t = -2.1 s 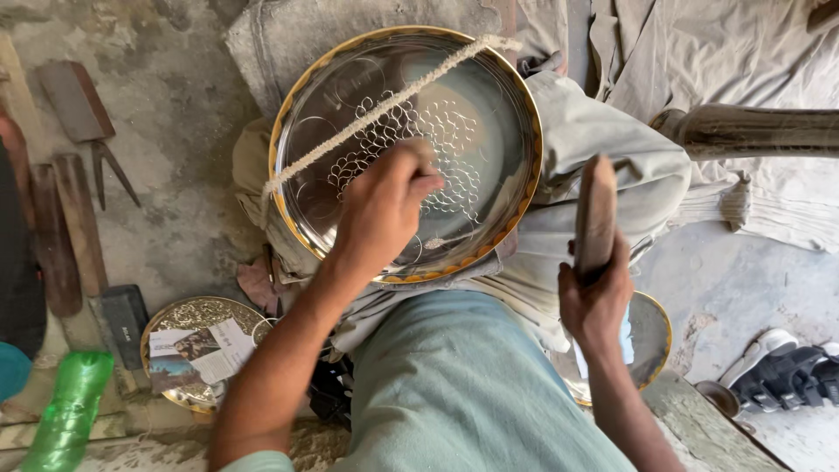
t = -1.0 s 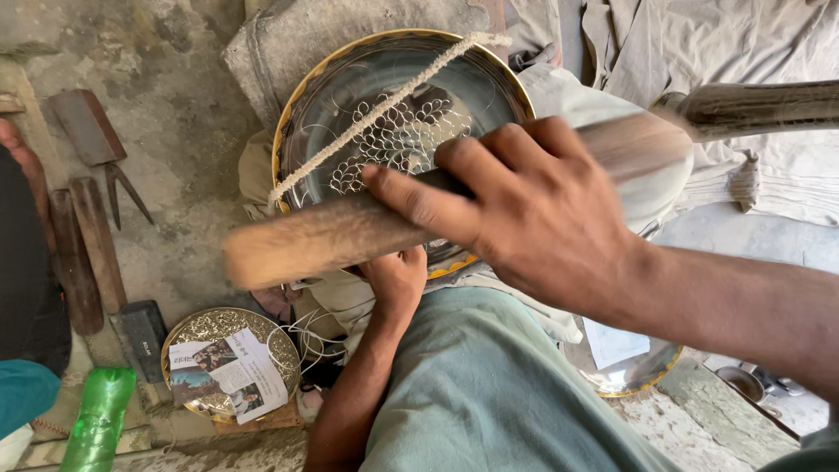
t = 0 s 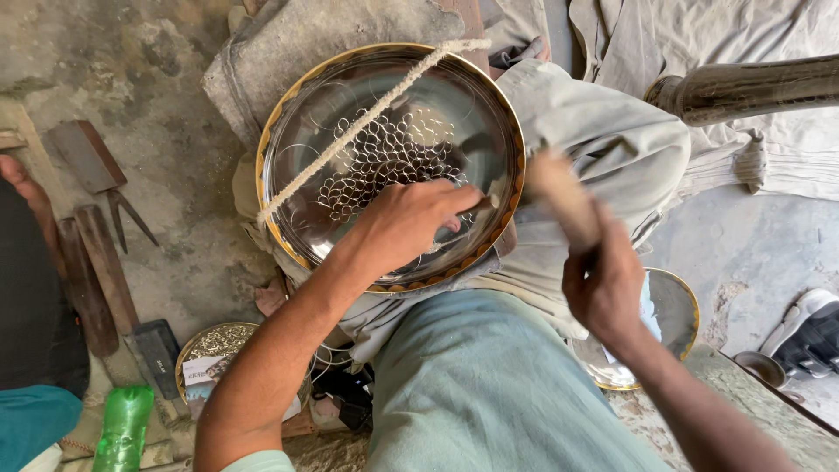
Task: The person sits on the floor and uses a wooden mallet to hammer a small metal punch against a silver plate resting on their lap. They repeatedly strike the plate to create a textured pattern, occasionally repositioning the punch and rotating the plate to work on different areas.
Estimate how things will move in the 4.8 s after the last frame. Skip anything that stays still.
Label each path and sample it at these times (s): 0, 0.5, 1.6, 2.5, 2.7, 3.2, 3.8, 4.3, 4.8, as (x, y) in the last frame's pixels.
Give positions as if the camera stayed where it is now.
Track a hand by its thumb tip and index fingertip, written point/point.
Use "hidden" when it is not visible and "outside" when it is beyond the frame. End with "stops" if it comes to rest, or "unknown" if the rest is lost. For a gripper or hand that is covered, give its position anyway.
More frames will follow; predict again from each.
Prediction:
flat wooden mallet stick: (579, 229) (584, 225) (469, 208) (575, 221) (575, 255) (585, 237) (553, 200) (485, 208) (561, 219)
small metal punch: (477, 206) (401, 183) (376, 251) (441, 209) (470, 213) (426, 197) (408, 211) (380, 256) (450, 210)
left hand: (449, 208)/(476, 200) (422, 203)/(412, 178) (397, 227)/(385, 225) (431, 216)/(449, 195) (437, 214)/(468, 204) (432, 217)/(429, 189) (420, 216)/(410, 202) (398, 230)/(388, 228) (431, 222)/(448, 210)
right hand: (584, 252)/(580, 203) (566, 258)/(601, 212) (472, 184)/(422, 141) (583, 230)/(572, 177) (580, 265)/(582, 221) (579, 252)/(598, 206) (555, 188)/(517, 142) (471, 205)/(430, 162) (571, 245)/(555, 198)

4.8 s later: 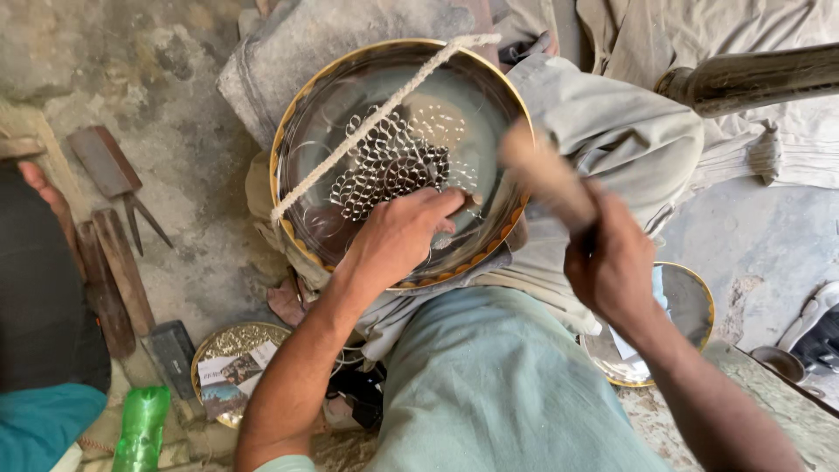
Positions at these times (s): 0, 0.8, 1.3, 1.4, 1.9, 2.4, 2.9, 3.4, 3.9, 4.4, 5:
engraved silver plate with gold rim: (402, 164) (402, 164) (421, 180) (415, 182) (394, 177) stops
flat wooden mallet stick: (577, 207) (523, 321) (523, 321) (523, 321) (523, 321) (523, 321) (584, 259) (669, 188) (662, 198) (645, 197) (625, 211)
small metal punch: (461, 203) (272, 274) (358, 303) (361, 306) (295, 303) (301, 284) (450, 188) (486, 185) (488, 186) (472, 196) (448, 205)
left hand: (442, 216)/(459, 203) (303, 277)/(285, 264) (386, 300)/(364, 294) (384, 300)/(365, 294) (319, 303)/(297, 285) (331, 284)/(315, 267) (466, 208)/(460, 170) (485, 210)/(488, 167) (482, 208)/(488, 174) (470, 218)/(474, 185) (462, 224)/(449, 203)
right hand: (584, 235)/(567, 188) (537, 226)/(543, 202) (539, 162)/(541, 137) (530, 159)/(529, 135) (440, 244)/(505, 146) (521, 237)/(540, 198) (569, 268)/(582, 216) (597, 221)/(636, 194) (608, 218)/(635, 169) (600, 217)/(614, 171) (596, 188)/(582, 161)

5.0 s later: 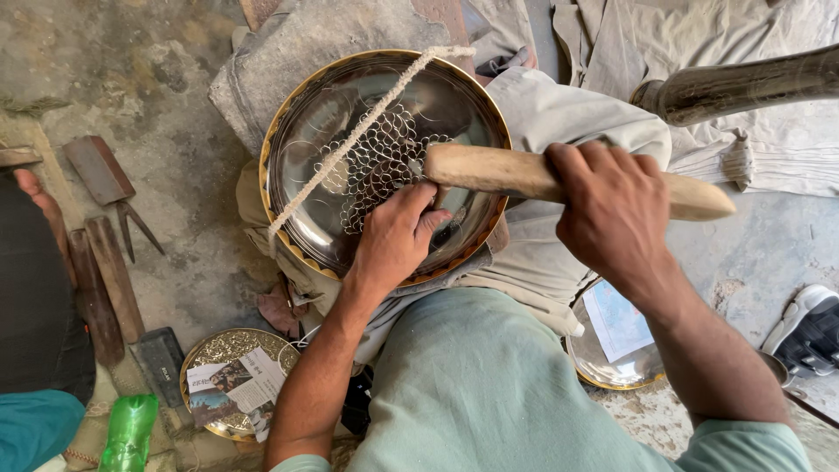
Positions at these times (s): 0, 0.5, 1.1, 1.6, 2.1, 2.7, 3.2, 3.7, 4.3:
flat wooden mallet stick: (579, 181) (603, 134) (589, 247) (612, 194) (602, 151) (590, 135) (599, 153) (575, 250) (617, 172)
small metal punch: (437, 197) (454, 177) (509, 207) (442, 174) (436, 187) (405, 219) (453, 182) (498, 221) (452, 181)
left hand: (450, 214)/(437, 194) (466, 198)/(460, 161) (475, 208)/(512, 198) (459, 194)/(447, 166) (453, 196)/(437, 183) (424, 206)/(410, 205) (462, 203)/(458, 172) (473, 224)/(497, 213) (457, 206)/(455, 175)
right hand: (573, 176)/(558, 150) (576, 210)/(619, 136) (580, 269)/(599, 238) (585, 225)/(619, 188) (594, 150)/(568, 118) (493, 151)/(487, 123) (606, 183)/(591, 133) (579, 272)/(588, 238) (582, 213)/(613, 176)

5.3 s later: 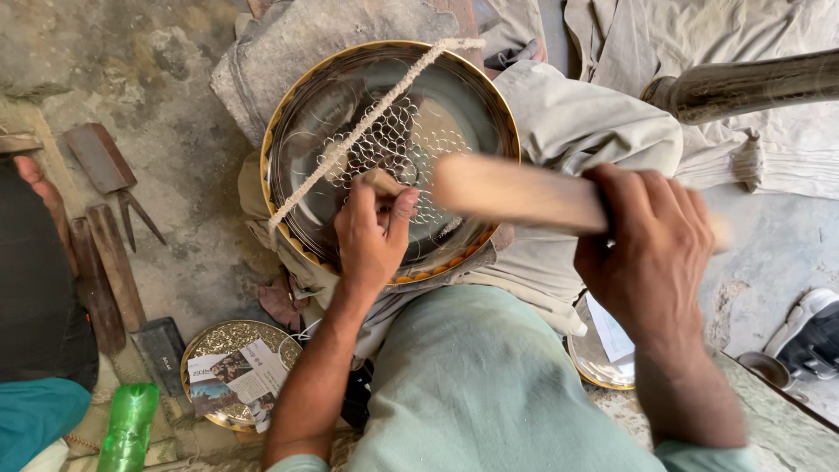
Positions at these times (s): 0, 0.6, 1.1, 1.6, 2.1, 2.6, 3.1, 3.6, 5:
flat wooden mallet stick: (583, 206) (630, 233) (567, 195) (529, 177) (619, 158) (569, 267) (598, 177) (556, 269) (554, 164)
small metal punch: (387, 186) (487, 197) (451, 190) (394, 218) (455, 188) (489, 217) (441, 193) (473, 226) (385, 207)
left hand: (412, 194)/(396, 191) (471, 212)/(488, 189) (453, 211)/(455, 185) (421, 210)/(405, 206) (462, 210)/(463, 179) (459, 219)/(495, 216) (447, 216)/(441, 188) (445, 223)/(487, 225) (404, 210)/(386, 207)
right hand: (598, 212)/(599, 170) (575, 260)/(605, 236) (576, 215)/(567, 174) (530, 180)/(523, 156) (580, 217)/(607, 183) (567, 283)/(582, 259) (564, 224)/(592, 199) (552, 289)/(566, 262) (539, 167)/(515, 144)

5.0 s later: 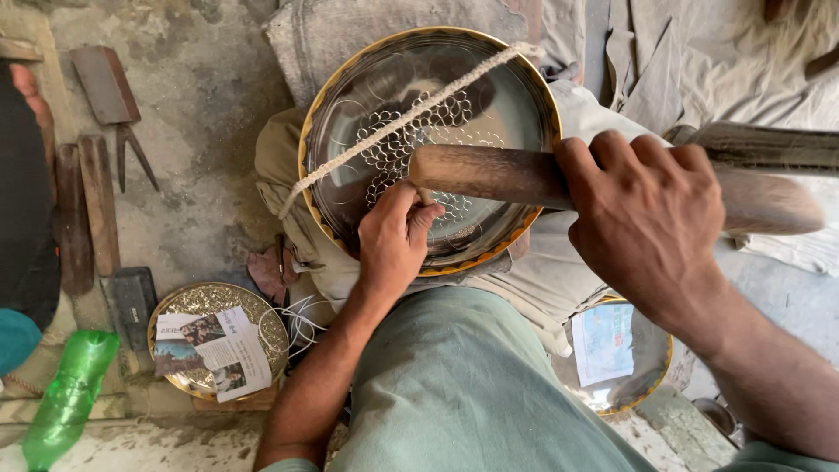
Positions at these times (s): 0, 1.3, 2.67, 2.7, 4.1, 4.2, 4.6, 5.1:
flat wooden mallet stick: (616, 186) (593, 158) (418, 207) (463, 185) (550, 135) (561, 140) (538, 153) (469, 180)
small metal punch: (423, 197) (447, 182) hidden hidden (412, 174) (400, 187) (388, 221) (390, 210)
left hand: (442, 204)/(424, 197) (451, 195)/(451, 173) (415, 231)/(412, 244) (414, 231)/(412, 252) (426, 189)/(412, 169) (414, 191)/(395, 171) (407, 209)/(393, 213) (406, 220)/(403, 223)
right hand: (599, 187)/(580, 160) (599, 177)/(606, 130) (427, 183)/(415, 156) (430, 183)/(422, 155) (565, 145)/(553, 98) (550, 128)/(518, 112) (452, 165)/(458, 139) (396, 171)/(382, 147)

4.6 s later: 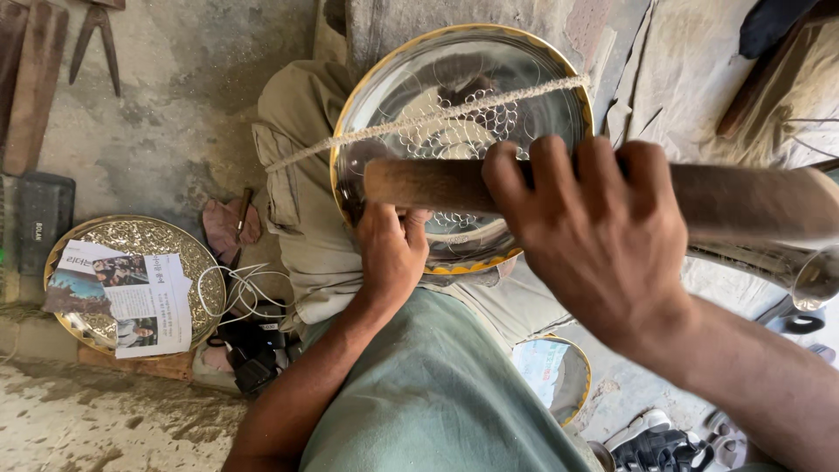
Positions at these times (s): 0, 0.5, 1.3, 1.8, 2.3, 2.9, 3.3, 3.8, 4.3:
flat wooden mallet stick: (603, 194) (572, 200) (618, 187) (626, 209) (663, 216) (587, 167) (601, 185) (564, 196) (558, 177)
small metal punch: (401, 214) (410, 204) (426, 185) (439, 155) (493, 187) (446, 168) (401, 200) stops
left hand: (423, 208)/(408, 207) (413, 217)/(409, 220) (447, 193)/(425, 185) (457, 181)/(446, 143) (472, 197)/(494, 178) (457, 185)/(450, 160) (430, 194)/(410, 197) (402, 218)/(401, 213) (426, 190)/(412, 190)
right hand: (516, 180)/(530, 158) (493, 170)/(499, 144) (600, 162)/(585, 147) (629, 235)/(656, 191) (607, 246)/(648, 222) (607, 185)/(603, 144) (540, 156)/(540, 134) (513, 166)/(504, 137) (547, 157)/(530, 120)

